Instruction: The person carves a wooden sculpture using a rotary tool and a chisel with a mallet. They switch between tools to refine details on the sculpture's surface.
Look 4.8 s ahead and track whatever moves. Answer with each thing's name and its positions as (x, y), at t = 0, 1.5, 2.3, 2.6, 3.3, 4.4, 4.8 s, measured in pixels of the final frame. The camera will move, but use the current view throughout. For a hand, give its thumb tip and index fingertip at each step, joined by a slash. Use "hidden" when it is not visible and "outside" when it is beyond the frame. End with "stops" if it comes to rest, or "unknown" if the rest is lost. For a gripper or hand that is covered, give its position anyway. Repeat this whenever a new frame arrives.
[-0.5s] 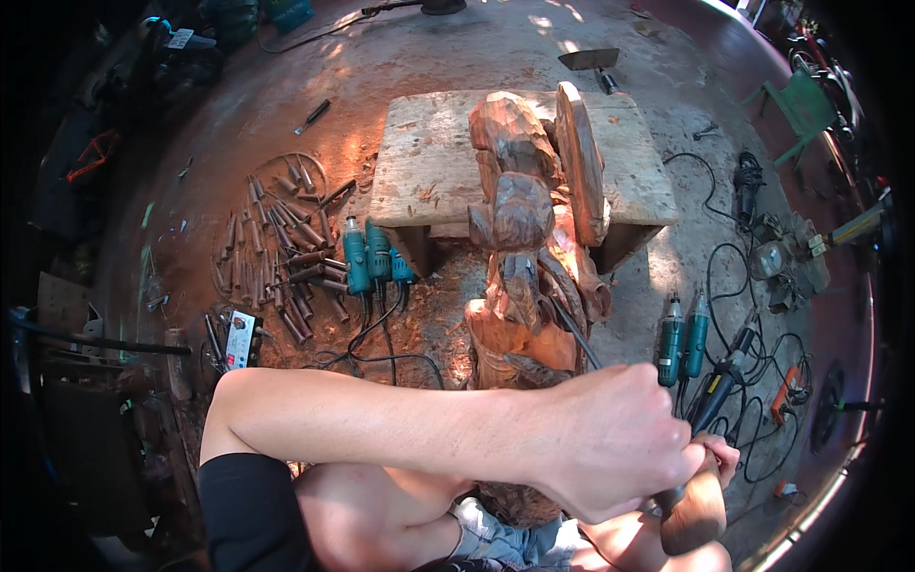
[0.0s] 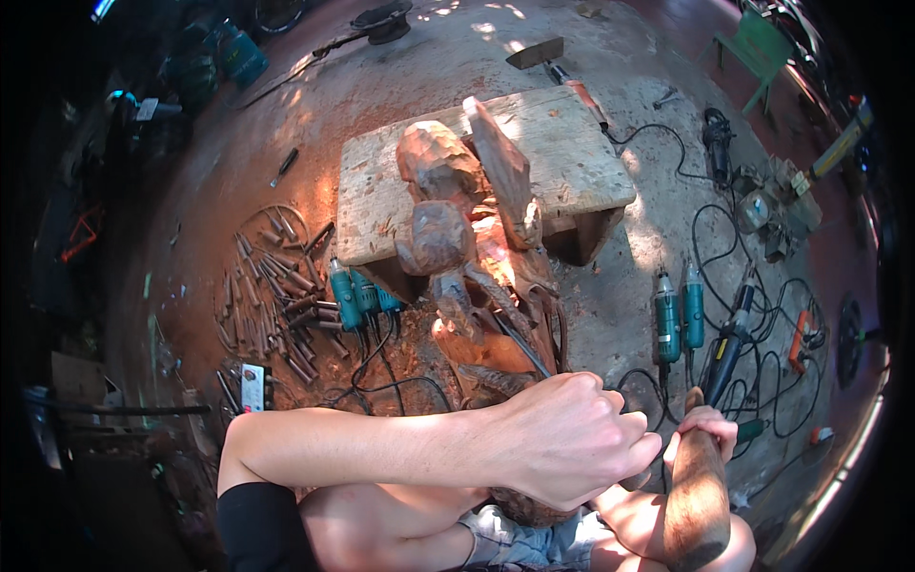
wood-handled steel chisel: (536, 362) (536, 344) (527, 338) (545, 355) (535, 348) (545, 352) (516, 377)
wooden club mallet: (696, 486) (701, 483) (680, 503) (693, 517) (674, 509) (688, 516) (675, 485)
left hand: (611, 470)/(616, 444) (589, 470)/(604, 433) (586, 464)/(587, 438) (595, 482)/(596, 459) (581, 475)/(585, 453) (582, 478)/(574, 460) (581, 492)/(584, 479)
right hand: (676, 447)/(685, 422) (664, 459)/(678, 447) (628, 497)/(692, 436) (619, 496)/(689, 436) (631, 477)/(692, 421) (654, 458)/(686, 446) (684, 422)/(714, 408)

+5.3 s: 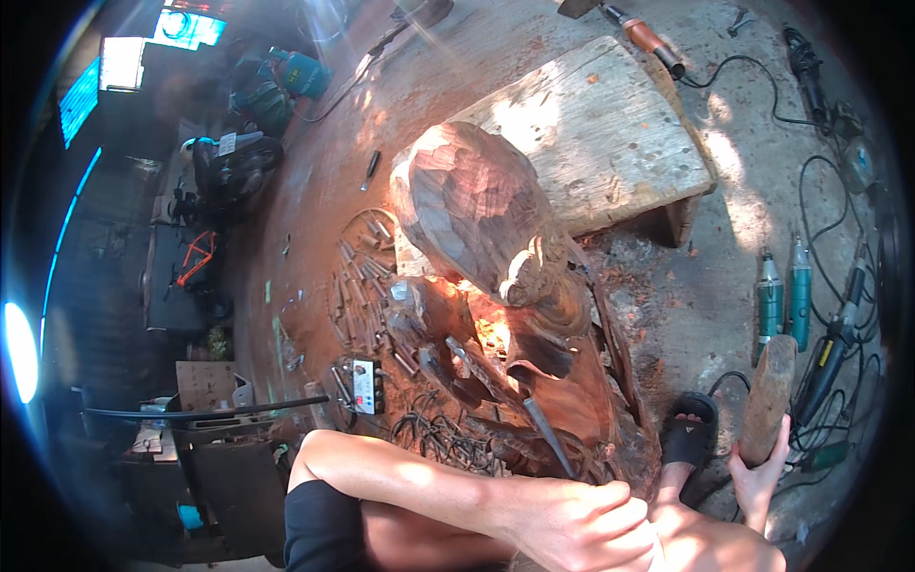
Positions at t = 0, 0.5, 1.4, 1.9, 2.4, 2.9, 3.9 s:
wood-handled steel chisel: (555, 443) (566, 425) (610, 454) (626, 504) (389, 365) (427, 321) hidden
wooden club mallet: (765, 408) (781, 487) (774, 409) (720, 415) (729, 407) (726, 407) (721, 409)
left hand: (626, 551)/(638, 543) (637, 567)/(652, 533) outside/(656, 561) (626, 566)/(653, 547) (411, 377)/(412, 361) (426, 333)/(425, 320) (530, 346)/(549, 310)
right hand: (734, 454)/(785, 414) (758, 451)/(803, 419) (733, 453)/(758, 424) (694, 456)/(711, 426) (699, 446)/(720, 423) (706, 438)/(719, 419) (715, 456)/(724, 440)

